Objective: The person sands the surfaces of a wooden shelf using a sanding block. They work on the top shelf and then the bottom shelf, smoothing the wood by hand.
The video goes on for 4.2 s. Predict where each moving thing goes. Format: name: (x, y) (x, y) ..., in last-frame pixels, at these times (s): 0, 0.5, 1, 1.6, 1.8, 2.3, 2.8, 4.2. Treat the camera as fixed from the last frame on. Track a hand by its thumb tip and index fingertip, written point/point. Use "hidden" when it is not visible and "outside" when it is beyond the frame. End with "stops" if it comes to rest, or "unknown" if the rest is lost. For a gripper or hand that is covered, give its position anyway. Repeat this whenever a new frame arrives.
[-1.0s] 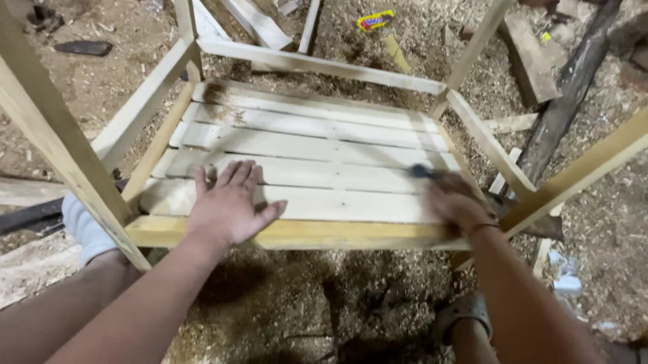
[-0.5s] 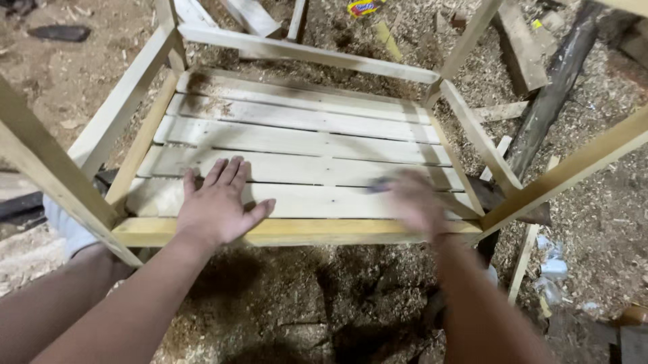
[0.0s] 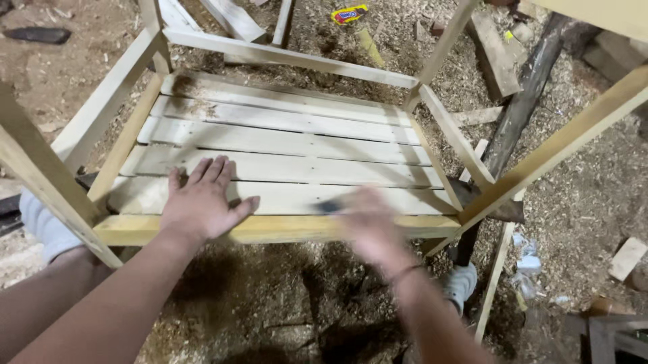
dark sanding block with yellow sandpaper: (339, 205) (271, 200) (278, 194) (271, 194) (268, 192) (288, 179) (198, 134) (230, 136)
left hand: (255, 199)/(230, 160) (236, 188)/(231, 161) (247, 180)/(232, 148) (248, 193)/(243, 168) (253, 192)/(244, 164) (308, 194)/(289, 168) (237, 151)/(243, 129) (251, 139)/(227, 125)
right hand: (347, 208)/(360, 204) (290, 233)/(292, 227) (231, 202)/(242, 181) (326, 186)/(336, 165) (319, 189)/(331, 167) (315, 189)/(329, 166) (312, 194)/(328, 170) (318, 196)/(333, 172)

